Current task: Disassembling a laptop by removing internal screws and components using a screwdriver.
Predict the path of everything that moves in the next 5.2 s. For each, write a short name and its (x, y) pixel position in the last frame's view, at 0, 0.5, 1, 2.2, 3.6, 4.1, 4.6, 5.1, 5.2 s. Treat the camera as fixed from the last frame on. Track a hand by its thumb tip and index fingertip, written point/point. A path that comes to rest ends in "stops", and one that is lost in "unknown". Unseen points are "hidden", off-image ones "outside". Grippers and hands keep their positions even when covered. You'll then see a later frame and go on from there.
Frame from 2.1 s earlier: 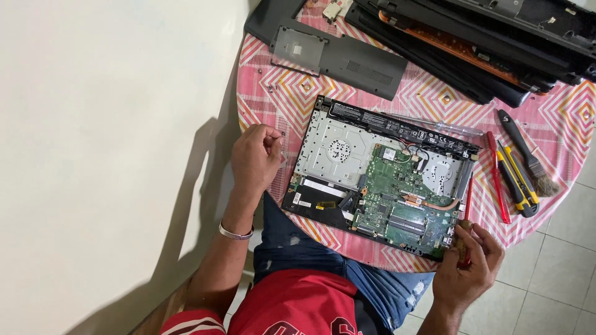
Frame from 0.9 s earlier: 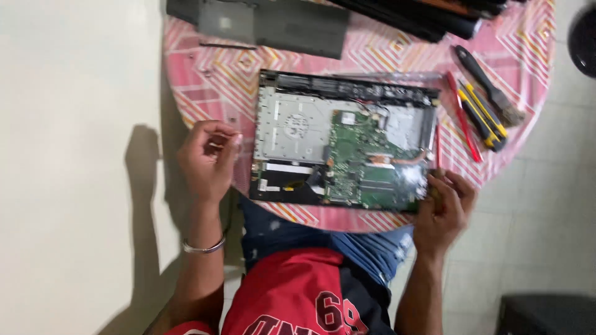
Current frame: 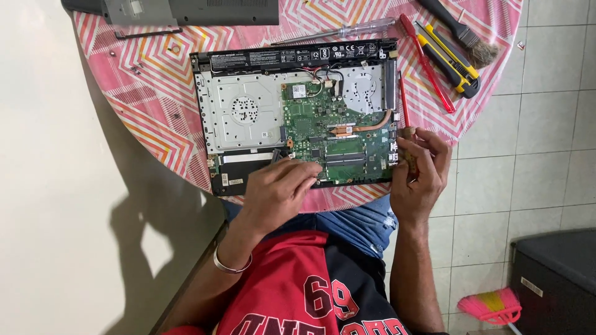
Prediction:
screwdriver with red shaft and olive, red-capped handle: (407, 130) (408, 131) (407, 130) (410, 131) (411, 132) (411, 132) (411, 132) (424, 133) (440, 141)
left hand: (314, 173)/(322, 171) (283, 143)/(295, 136) (281, 146)/(298, 142) (291, 142)/(290, 140) (287, 143)/(286, 142) (291, 141)/(290, 144) stops
right hand: (405, 163)/(399, 139) (406, 163)/(401, 140) (405, 165)/(401, 140) (407, 164)/(403, 140) (408, 164)/(405, 141) (409, 164)/(405, 140) (408, 163)/(404, 141) (434, 157)/(434, 139) (455, 162)/(473, 153)

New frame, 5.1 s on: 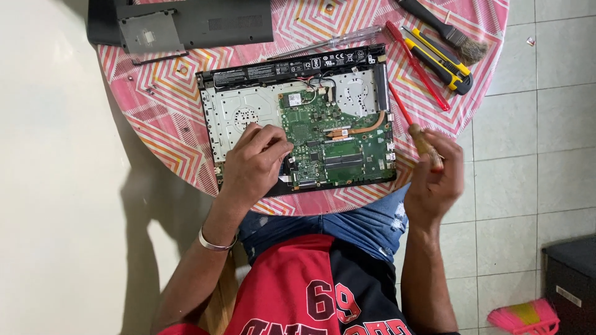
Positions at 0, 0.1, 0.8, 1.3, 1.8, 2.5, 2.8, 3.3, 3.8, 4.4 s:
screwdriver with red shaft and olive, red-capped handle: (414, 129) (428, 135) (300, 155) (291, 164) (254, 168) (271, 146) (275, 145) (271, 154) (271, 150) (271, 146)
left hand: (286, 145)/(289, 149) (286, 143)/(287, 146) (281, 147)/(282, 149) (280, 150)/(282, 153) (288, 154)/(290, 149) (285, 147)/(285, 135) (284, 143)/(284, 134) (286, 153)/(281, 146) (280, 158)/(271, 108) (289, 150)/(239, 84)
right hand: (426, 152)/(426, 135) (445, 154)/(461, 145) (311, 166)/(313, 136) (299, 174)/(296, 145) (268, 173)/(238, 164) (263, 151)/(230, 124) (254, 155)/(239, 119) (268, 158)/(227, 121) (254, 168)/(237, 151) (259, 168)/(242, 123)

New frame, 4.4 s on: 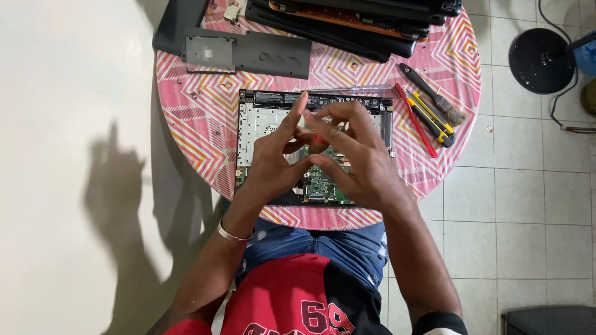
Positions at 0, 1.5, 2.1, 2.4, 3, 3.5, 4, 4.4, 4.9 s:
left hand: (322, 154)/(301, 94) (319, 159)/(300, 95) (311, 163)/(297, 98) (318, 161)/(300, 91) (328, 162)/(306, 89) (321, 160)/(303, 92) stops
right hand: (310, 155)/(305, 119) (318, 151)/(310, 144) (294, 150)/(294, 135) (321, 150)/(298, 132) (330, 153)/(310, 138) (328, 148)/(303, 129) (316, 153)/(304, 135) (317, 162)/(312, 113) (310, 157)/(299, 126)

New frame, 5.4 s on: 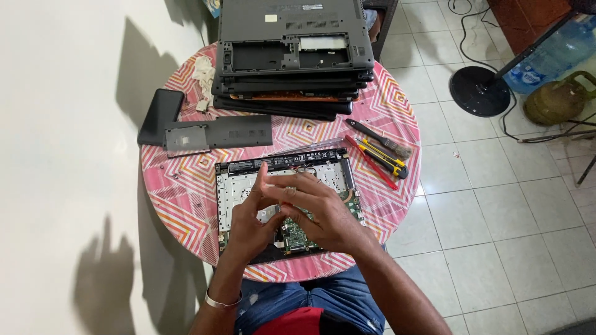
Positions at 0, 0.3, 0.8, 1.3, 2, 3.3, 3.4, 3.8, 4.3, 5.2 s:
screwdriver with red shaft and olive, red-capped handle: (284, 201) (285, 196) (268, 200) (282, 198) (279, 203) (283, 196) (283, 193) (287, 198) (278, 190) (280, 200)
left hand: (288, 212)/(263, 164) (288, 208)/(259, 162) (281, 208)/(253, 164) (287, 215)/(264, 168) (284, 212)/(293, 193) (288, 206)/(290, 204) (285, 206)/(291, 203) (288, 207)/(292, 194) (280, 207)/(275, 190) (277, 206)/(284, 194)
right hand: (279, 204)/(262, 192) (269, 203)/(268, 181) (255, 206)/(253, 188) (267, 202)/(277, 194) (284, 200)/(264, 185) (287, 199)/(265, 202) (281, 197)/(267, 199) (279, 194)/(284, 188) (284, 192)/(260, 188) (259, 204)/(266, 194)

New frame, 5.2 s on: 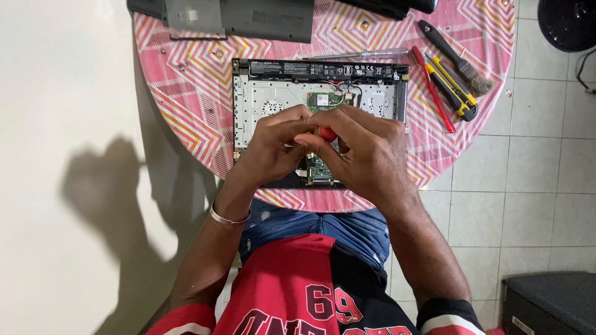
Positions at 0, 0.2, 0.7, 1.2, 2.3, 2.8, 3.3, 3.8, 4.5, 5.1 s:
screwdriver with red shaft and olive, red-capped handle: (325, 134) (323, 142) (325, 143) (327, 138) (329, 140) (330, 152) (322, 152) (301, 161) (309, 153) (314, 166)
left hand: (317, 138)/(329, 125) (322, 147)/(325, 142) (323, 144)/(332, 142) (318, 145)/(331, 144) (329, 157)/(335, 149) (327, 147)/(329, 136) (315, 152)/(320, 140) (297, 147)/(292, 130) (306, 142)/(309, 129) (313, 149)/(311, 132)
right hand: (299, 137)/(310, 123) (338, 142)/(311, 117) (334, 140)/(318, 125) (311, 152)/(329, 124) (308, 139)/(326, 136) (341, 167)/(324, 135) (338, 171)/(321, 135) (330, 186)/(306, 164) (326, 180)/(304, 151) (342, 184)/(320, 164)

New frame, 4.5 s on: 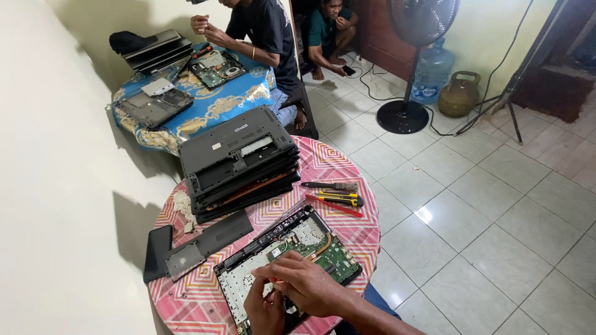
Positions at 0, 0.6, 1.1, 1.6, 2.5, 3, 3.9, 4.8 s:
left hand: (277, 281)/(275, 272) (283, 282)/(277, 273) (291, 282)/(282, 270) (291, 283)/(287, 275) (273, 286)/(271, 273) (274, 278)/(271, 272) (280, 281)/(261, 261) (279, 272)/(281, 261)
right hand: (273, 279)/(255, 273) (286, 278)/(267, 274) (290, 277)/(273, 271) (292, 286)/(274, 275) (274, 283)/(256, 274) (261, 280)/(258, 275) (267, 282)/(268, 271) (253, 287)/(257, 271)

